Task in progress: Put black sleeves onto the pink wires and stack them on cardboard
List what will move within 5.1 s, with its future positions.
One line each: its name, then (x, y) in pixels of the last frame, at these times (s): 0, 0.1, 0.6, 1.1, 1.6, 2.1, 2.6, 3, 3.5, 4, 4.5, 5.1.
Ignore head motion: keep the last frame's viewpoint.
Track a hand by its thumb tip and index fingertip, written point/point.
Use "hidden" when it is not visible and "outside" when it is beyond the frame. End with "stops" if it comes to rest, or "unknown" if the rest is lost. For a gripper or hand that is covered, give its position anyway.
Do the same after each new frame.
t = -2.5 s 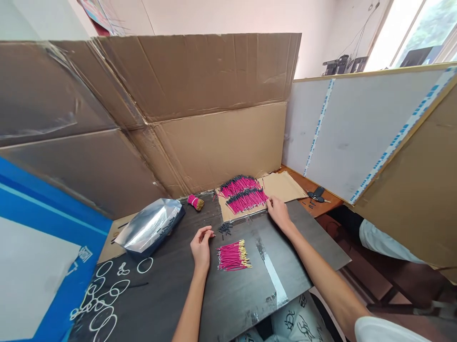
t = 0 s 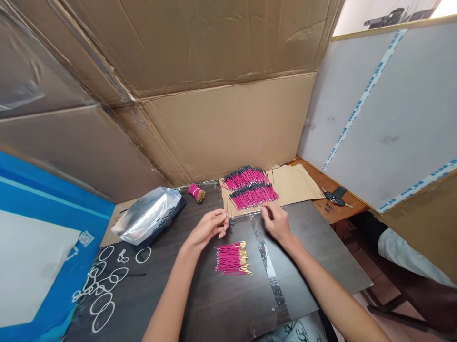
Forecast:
pink wire: hidden (245, 215) (240, 226) (239, 228) (237, 243) (238, 233) (243, 236) (221, 231) (95, 277) (115, 268) hidden hidden
left hand: (229, 214)/(227, 220) (236, 227)/(232, 231) (235, 232)/(236, 230) (234, 234)/(234, 234) (232, 240)/(233, 244) (230, 233)/(233, 237) (236, 241)/(238, 244) (213, 235)/(217, 237) (86, 283)/(94, 285) (116, 269)/(120, 271) (129, 263)/(129, 264) (158, 228)/(161, 224)
right hand: (265, 209)/(261, 208) (254, 219)/(249, 214) (246, 227)/(245, 230) (247, 227)/(246, 231) (242, 239)/(243, 244) (243, 237)/(247, 238) (246, 237)/(248, 240) (248, 234)/(249, 230) (247, 234)/(248, 231) (247, 232)/(248, 229) (245, 229)/(245, 232) (245, 228)/(246, 235)

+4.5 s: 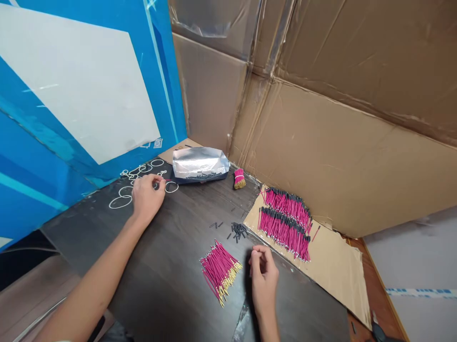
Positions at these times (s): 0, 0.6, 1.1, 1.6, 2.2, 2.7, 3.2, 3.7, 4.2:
silver foil bag: (201, 164) (203, 163) (189, 157) (186, 156) (181, 155) stops
banded bundle of pink wires: (239, 179) (239, 179) (239, 179) (239, 179) (239, 179) (241, 177) (228, 174) (229, 167) hidden
left hand: (163, 181)/(162, 182) (198, 176)/(201, 176) (179, 167)/(180, 162) (198, 172)/(199, 170) (229, 177)/(231, 175) (246, 173)/(236, 168) (234, 169)/(228, 163) (231, 170)/(230, 164) (240, 171)/(239, 170)

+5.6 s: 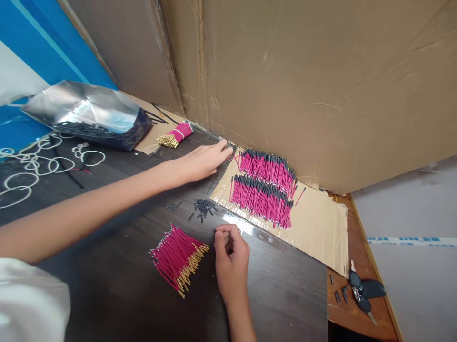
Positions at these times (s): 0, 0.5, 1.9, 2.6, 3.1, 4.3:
left hand: (210, 166)/(227, 160) (210, 213)/(215, 225) (190, 239)/(198, 239) (188, 274)/(202, 253) (192, 267)/(203, 253) (191, 245)/(194, 247)
right hand: (219, 233)/(213, 237) (218, 233)/(214, 238) (220, 236)/(219, 236) (218, 239)/(220, 237) (218, 228)/(219, 226) (218, 223)/(218, 225)

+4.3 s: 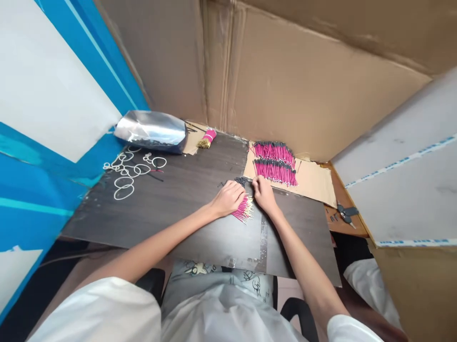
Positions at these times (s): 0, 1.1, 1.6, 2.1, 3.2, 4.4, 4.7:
pink wire: (251, 181) (250, 192) (251, 190) (248, 189) (251, 188) (253, 191) (254, 191)
right hand: (256, 183)/(255, 186) (253, 193)/(251, 192) (253, 192)/(251, 189) (250, 191)/(248, 188) (252, 190)/(250, 188) (256, 191)/(254, 191) (257, 191)/(256, 191)

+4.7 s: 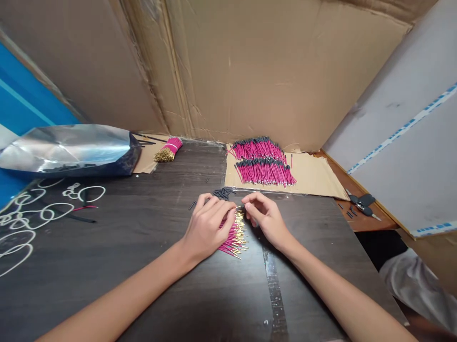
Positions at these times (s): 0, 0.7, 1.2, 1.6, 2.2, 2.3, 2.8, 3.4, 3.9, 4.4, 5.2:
pink wire: (241, 206) (241, 207) (242, 209) (241, 210) (241, 210) (241, 210) (230, 210) (229, 208) (237, 206) (290, 183) hidden
left hand: (233, 211)/(236, 214) (235, 213)/(239, 211) (236, 213)/(238, 213) (236, 213)/(240, 213) (236, 214)/(239, 215) (236, 213)/(239, 215) (234, 213)/(237, 216) (227, 205)/(229, 206) (222, 202)/(228, 193) (221, 207)/(225, 205) (204, 202)/(217, 201)
right hand: (244, 206)/(243, 205) (242, 210)/(243, 207) (243, 210)/(245, 206) (242, 212)/(244, 206) (245, 210)/(245, 205) (246, 209)/(245, 205) (222, 220)/(223, 224) (233, 215)/(234, 216) (242, 206)/(243, 211) (293, 180)/(290, 190) (265, 194)/(264, 199)

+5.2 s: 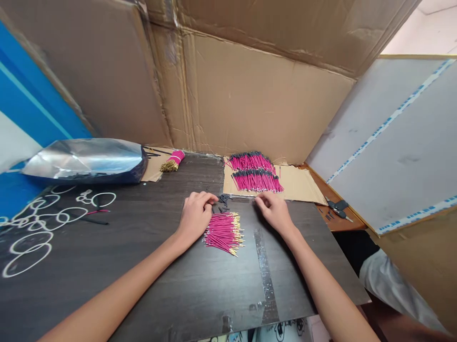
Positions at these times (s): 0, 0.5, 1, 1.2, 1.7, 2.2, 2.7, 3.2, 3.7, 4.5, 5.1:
pink wire: hidden hidden hidden hidden (231, 211) (233, 210) (233, 210) (233, 210) (234, 211) (232, 211) (237, 219)
small black sleeve: hidden hidden hidden hidden hidden (227, 212) (226, 211) (227, 211) (230, 213) (230, 212) (241, 222)
left hand: (207, 206)/(218, 205) (218, 210)/(225, 211) (228, 219)/(230, 221) (228, 219)/(228, 223) (228, 215)/(227, 223) (225, 211)/(227, 219) (224, 210)/(227, 216) (225, 211)/(227, 215) (227, 214)/(230, 214) (227, 211)/(229, 213) (235, 220)/(240, 219)
right hand: (259, 199)/(258, 203) (237, 215)/(233, 216) (236, 218)/(235, 221) (237, 210)/(234, 212) (232, 208)/(233, 211) (238, 210)/(237, 210) (239, 210)/(239, 209) (239, 211)/(239, 210) (238, 213)/(237, 209) (235, 211)/(233, 207) (228, 221)/(225, 222)

